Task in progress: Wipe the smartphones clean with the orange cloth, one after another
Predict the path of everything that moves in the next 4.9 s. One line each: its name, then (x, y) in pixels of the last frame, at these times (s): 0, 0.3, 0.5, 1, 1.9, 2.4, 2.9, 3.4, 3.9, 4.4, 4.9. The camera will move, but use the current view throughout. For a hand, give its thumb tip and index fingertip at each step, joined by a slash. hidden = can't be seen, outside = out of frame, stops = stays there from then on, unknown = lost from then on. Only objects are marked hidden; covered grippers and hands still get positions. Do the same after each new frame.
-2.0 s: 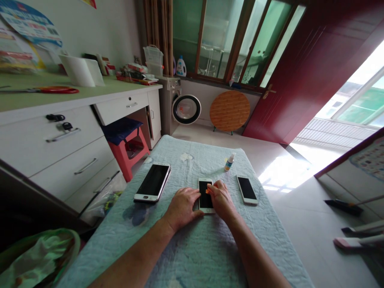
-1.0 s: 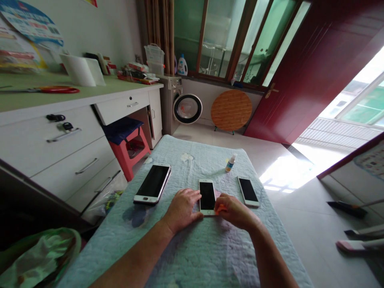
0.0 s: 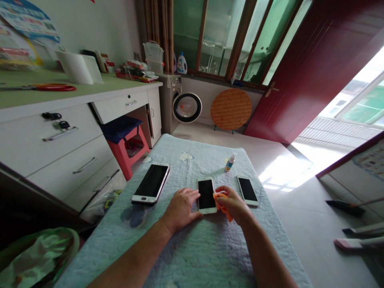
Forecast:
white and rose-gold iPhone: (206, 196) (207, 195) (207, 195) (205, 194) (196, 191) (198, 194) (201, 197) stops
orange cloth: (223, 204) (222, 206) (223, 208) (221, 209) (212, 215) (215, 204) (212, 201) (212, 198) (204, 200) (207, 213) (209, 198)
left hand: (202, 216)/(202, 195) (204, 216)/(203, 194) (206, 216)/(204, 194) (206, 206)/(205, 194) (199, 194)/(198, 185) (196, 196)/(196, 187) (200, 208)/(201, 193) (203, 219)/(201, 194) (199, 219)/(200, 200) (204, 216)/(199, 203) (199, 220)/(201, 199)
right hand: (216, 198)/(216, 193) (214, 197)/(213, 194) (215, 197)/(214, 193) (214, 198)/(209, 192) (204, 211)/(201, 196) (209, 196)/(213, 196) (207, 194)/(210, 193) (209, 192)/(212, 190) (202, 203)/(201, 203) (202, 216)/(199, 221) (208, 198)/(205, 200)

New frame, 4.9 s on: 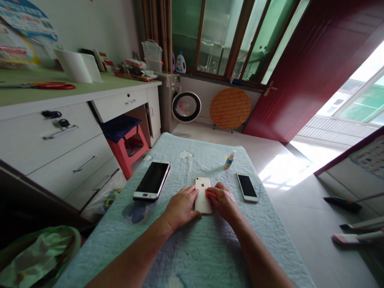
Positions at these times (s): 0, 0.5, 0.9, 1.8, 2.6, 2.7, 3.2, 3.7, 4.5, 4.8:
orange cloth: (209, 194) (210, 208) (211, 202) (203, 207) (203, 212) (203, 212) (210, 211) (202, 214) (208, 210) (213, 206)
left hand: (200, 216)/(202, 195) (203, 216)/(202, 194) (200, 216)/(202, 194) (205, 212)/(203, 195) (202, 213)/(204, 193) (199, 213)/(203, 194) (196, 209)/(203, 200) (195, 205)/(203, 197) (195, 207)/(203, 196) (196, 209)/(202, 197)
right hand: (209, 194)/(205, 196) (208, 213)/(203, 215) (210, 204)/(205, 206) (200, 209)/(198, 211) (203, 212)/(195, 217) (203, 212)/(195, 217) (212, 214)/(202, 217) (203, 212)/(196, 219) (209, 212)/(203, 218) (215, 207)/(207, 212)

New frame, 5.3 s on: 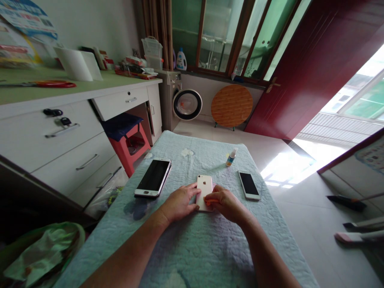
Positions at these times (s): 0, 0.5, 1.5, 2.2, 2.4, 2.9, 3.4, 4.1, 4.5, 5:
orange cloth: (211, 202) (208, 204) (216, 205) (214, 203) (214, 205) (211, 184) (211, 180) (208, 182) (204, 179) (206, 182)
right hand: (210, 203)/(205, 207) (208, 204)/(205, 209) (219, 207)/(211, 209) (216, 206)/(208, 209) (216, 208)/(208, 211) (212, 184)/(207, 185) (210, 179)/(206, 180) (209, 182)/(205, 184) (204, 179)/(203, 182) (205, 179)/(203, 182)

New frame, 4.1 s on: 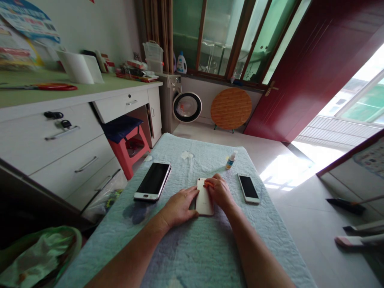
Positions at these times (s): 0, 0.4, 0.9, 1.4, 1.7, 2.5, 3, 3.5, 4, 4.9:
right hand: (209, 186)/(205, 187) (204, 182)/(203, 185) (205, 182)/(203, 185) (200, 183)/(199, 187) (201, 182)/(199, 186) (200, 183)/(198, 186) (199, 185)/(199, 189) (203, 182)/(202, 186) (199, 181)/(199, 184) (205, 179)/(204, 180)

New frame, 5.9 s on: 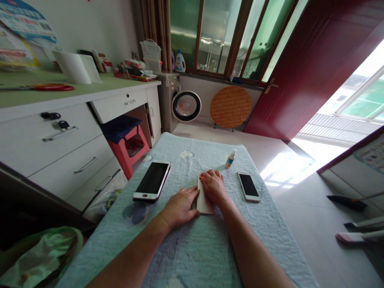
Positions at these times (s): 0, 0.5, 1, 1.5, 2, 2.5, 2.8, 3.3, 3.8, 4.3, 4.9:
orange cloth: hidden (211, 179) (213, 181) (203, 189) (202, 181) (201, 182) (203, 180) (204, 179) (205, 177) (206, 176) (209, 187)
right hand: (202, 179)/(200, 179) (211, 178)/(210, 179) (213, 180)/(211, 184) (203, 187)/(201, 191) (202, 179)/(201, 184) (201, 181)/(199, 184) (202, 179)/(200, 181) (212, 177)/(209, 178) (200, 175)/(198, 176) (206, 175)/(205, 176) (214, 178)/(213, 181)

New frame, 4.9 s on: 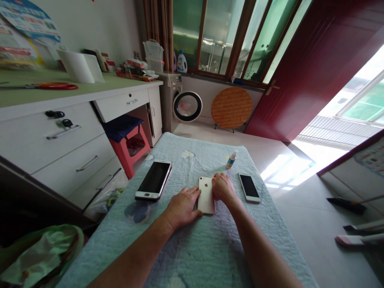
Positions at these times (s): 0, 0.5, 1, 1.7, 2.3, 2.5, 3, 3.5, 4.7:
orange cloth: (210, 187) (214, 198) (217, 208) (211, 194) (213, 201) (211, 189) (214, 183) (216, 188) (212, 201)
right hand: (215, 178)/(214, 181) (217, 196)/(215, 199) (219, 211)/(218, 216) (209, 196)/(209, 195) (213, 206)/(209, 206) (210, 189)/(208, 192) (215, 181)/(211, 183) (218, 190)/(214, 191) (210, 204)/(210, 212)

